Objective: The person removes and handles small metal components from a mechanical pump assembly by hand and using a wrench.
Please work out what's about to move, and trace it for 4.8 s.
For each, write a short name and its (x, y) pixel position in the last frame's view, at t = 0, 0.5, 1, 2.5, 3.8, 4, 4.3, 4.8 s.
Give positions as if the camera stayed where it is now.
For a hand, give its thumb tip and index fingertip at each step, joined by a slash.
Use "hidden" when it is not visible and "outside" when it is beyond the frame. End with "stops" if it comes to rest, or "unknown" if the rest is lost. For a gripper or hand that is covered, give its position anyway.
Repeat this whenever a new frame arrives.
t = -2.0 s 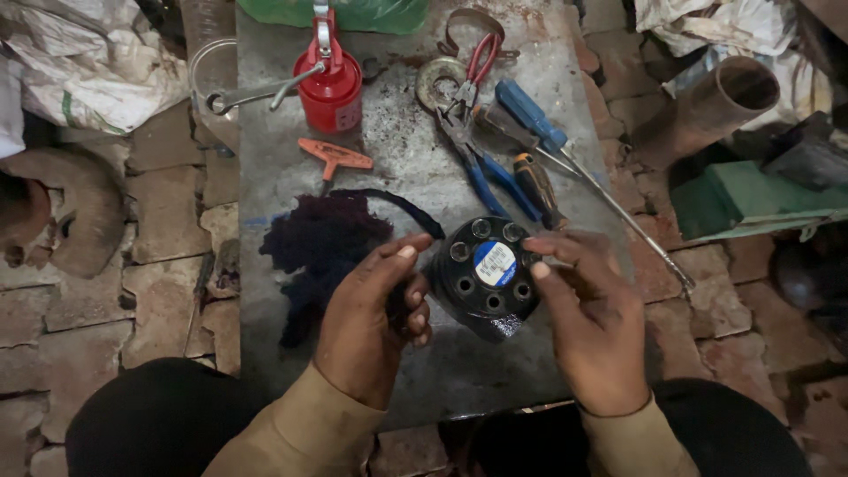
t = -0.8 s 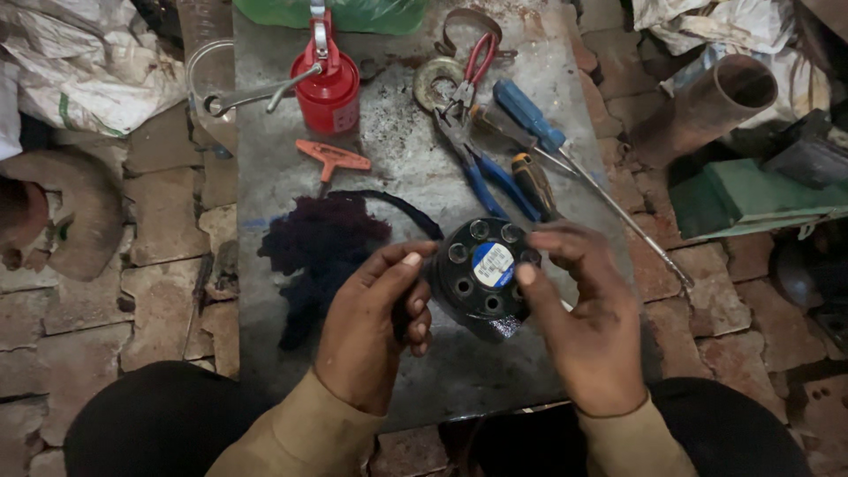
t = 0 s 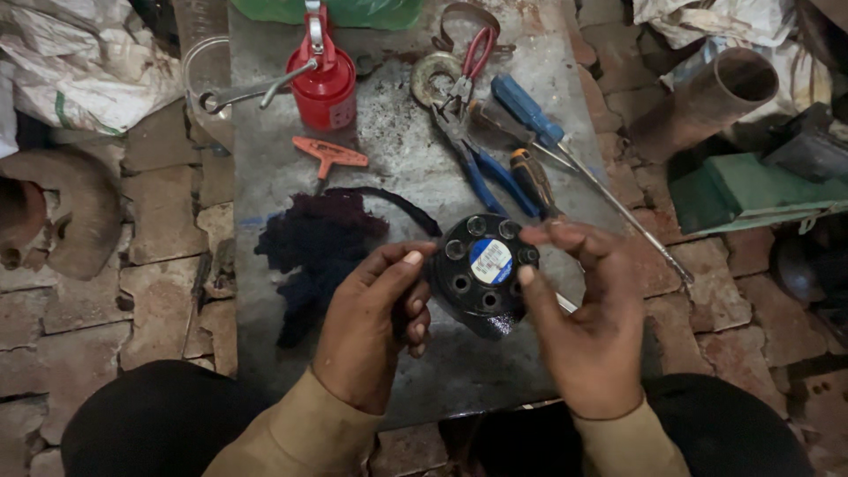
right hand: (526, 275)/(555, 237) (523, 267)/(554, 228) (527, 263)/(552, 236) (530, 278)/(540, 230) (522, 267)/(559, 212) (530, 278)/(557, 214) (530, 276)/(551, 210) (517, 274)/(544, 231)

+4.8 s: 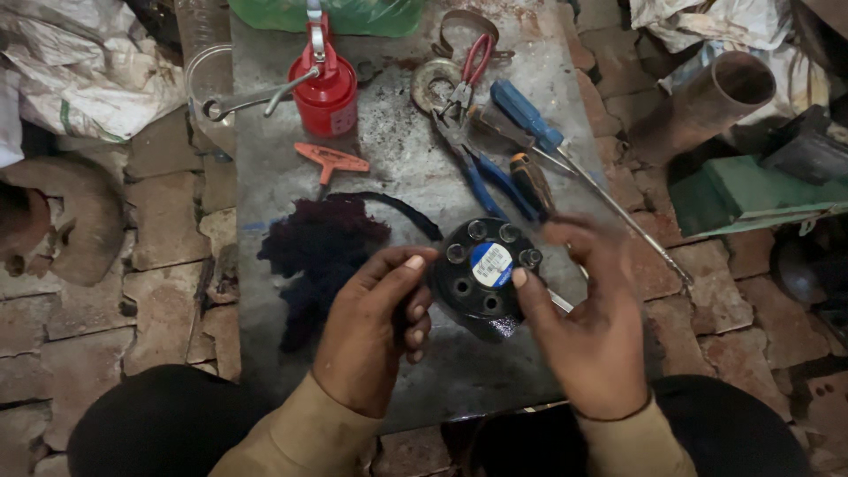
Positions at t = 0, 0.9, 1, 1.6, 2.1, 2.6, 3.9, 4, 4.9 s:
right hand: (521, 276)/(547, 233) (520, 265)/(539, 243) (525, 278)/(533, 244) (528, 265)/(559, 230) (533, 281)/(556, 234) (529, 278)/(550, 253) (531, 277)/(541, 241) stops

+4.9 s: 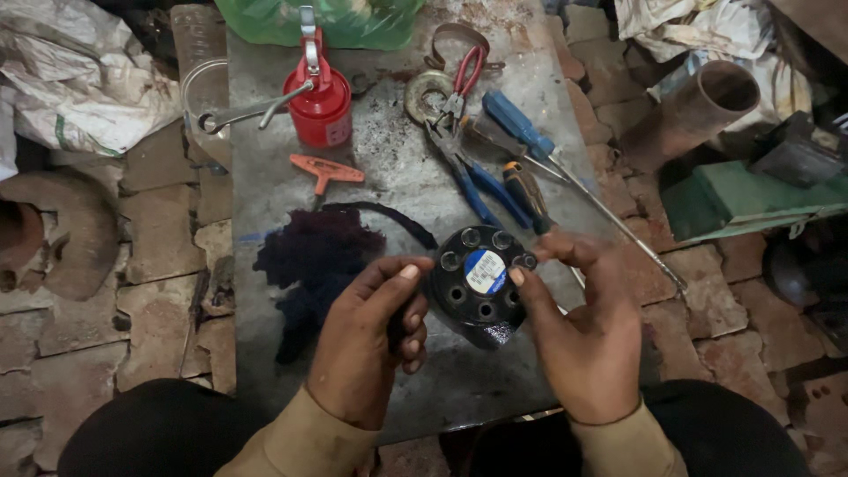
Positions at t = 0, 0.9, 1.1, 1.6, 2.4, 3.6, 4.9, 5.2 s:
long dark hex bolt: (526, 262) (525, 264) (523, 264) (523, 265) (534, 267) (531, 267) (581, 245) (569, 241)
bunch of dark bolts: (396, 330) (394, 332) (394, 332) (393, 323) (393, 326) (391, 332) (383, 316) (388, 306)
left hand: (407, 274)/(426, 271) (407, 274)/(426, 270) (404, 274)/(427, 271) (382, 272)/(418, 282) (378, 271)/(413, 281) (382, 275)/(414, 283) (376, 262)/(409, 273) (381, 254)/(413, 266)
right hand: (519, 274)/(546, 241) (525, 277)/(545, 253) (522, 280)/(544, 252) (517, 280)/(533, 242) (536, 274)/(542, 258) (535, 278)/(548, 266) (612, 246)/(615, 209) (584, 241)/(608, 197)

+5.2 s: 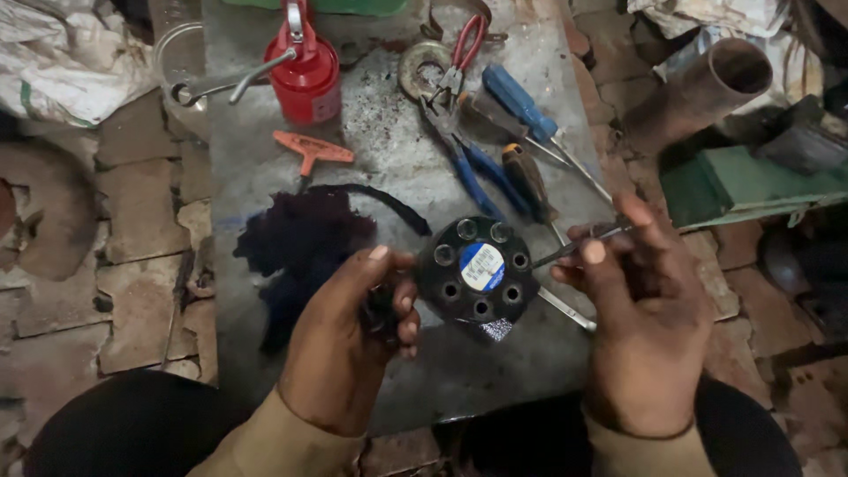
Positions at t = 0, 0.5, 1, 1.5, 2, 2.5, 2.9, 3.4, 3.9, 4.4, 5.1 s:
long dark hex bolt: (578, 245) (551, 265) (498, 293) (498, 298) (541, 262) (504, 260) (540, 297) (466, 319) (460, 317) (460, 299) (438, 301)
bunch of dark bolts: (379, 313) (377, 315) (369, 317) (362, 319) (364, 324) (362, 321) (362, 318) (361, 323) (359, 325) (374, 325) (373, 329)
left hand: (372, 256)/(406, 268) (368, 254)/(405, 266) (357, 260)/(394, 269) (353, 261)/(390, 270) (357, 261)/(394, 273) (354, 260)/(391, 271) (357, 259)/(391, 270) (354, 260)/(391, 271) (351, 262)/(387, 271) (371, 266)/(403, 277) (369, 268)/(399, 279)
right hand: (595, 247)/(624, 198) (578, 257)/(592, 223) (507, 312)/(502, 284) (506, 318)/(510, 291) (557, 266)/(580, 247) (508, 280)/(514, 256) (560, 294)/(581, 268) (482, 330)/(474, 308) (466, 328)/(466, 305) (479, 307)/(488, 283) (454, 311)/(454, 292)

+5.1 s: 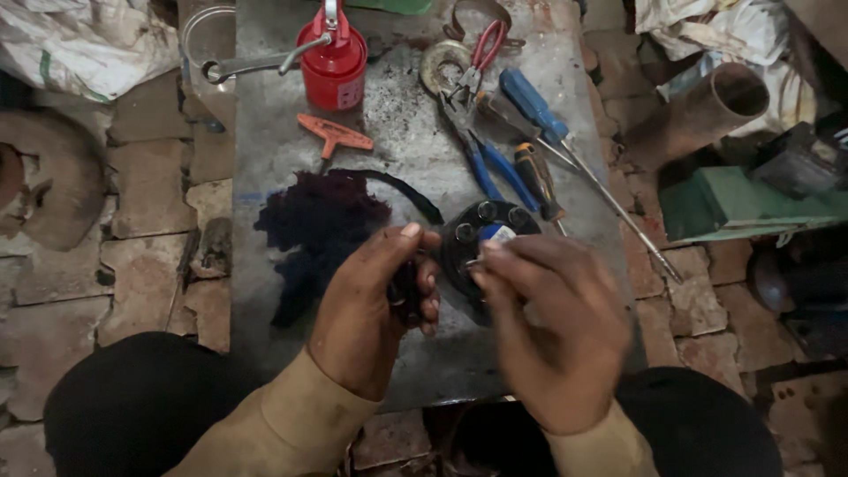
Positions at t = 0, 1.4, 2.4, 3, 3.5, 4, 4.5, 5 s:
long dark hex bolt: (476, 262) (533, 238) (557, 237) (523, 268) (519, 265) (563, 285) (588, 281) hidden
bunch of dark bolts: (405, 291) (402, 285) (397, 286) (403, 285) (398, 285) (409, 292) (427, 304) (426, 323)
left hand: (406, 233)/(432, 247) (401, 229)/(427, 241) (398, 229)/(427, 241) (403, 229)/(428, 241) (397, 225)/(426, 237) (405, 232)/(438, 253) (393, 224)/(473, 255) (443, 256)/(456, 299)
right hand: (489, 274)/(493, 253) (538, 245)/(547, 220) (569, 249)/(589, 223) (529, 280)/(535, 253) (523, 277)/(529, 256) (600, 278)/(621, 251) (626, 275)/(619, 246) (546, 261)/(560, 233)

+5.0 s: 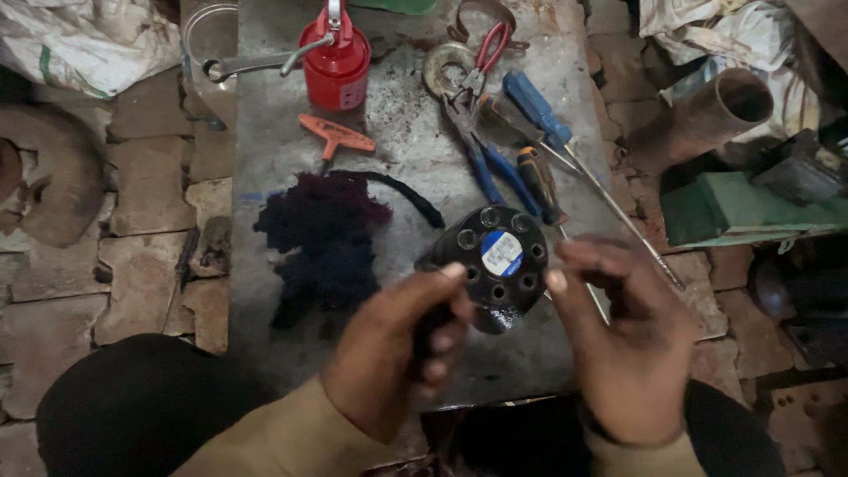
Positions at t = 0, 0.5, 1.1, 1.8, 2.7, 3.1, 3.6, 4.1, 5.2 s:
bunch of dark bolts: (429, 337) (406, 252) (415, 261) (414, 257) (413, 251) stops
left hand: (447, 267)/(460, 311) (435, 246)/(444, 240) (450, 255)/(456, 237) (449, 252)/(455, 233) (447, 248)/(450, 229) stops
right hand: (554, 274)/(570, 246) (520, 227)/(532, 214) (516, 226)/(533, 216) (527, 223)/(536, 214) (520, 227)/(535, 199) (511, 223)/(533, 208) (517, 216)/(531, 208) (511, 219)/(529, 194) (514, 230)/(516, 198)

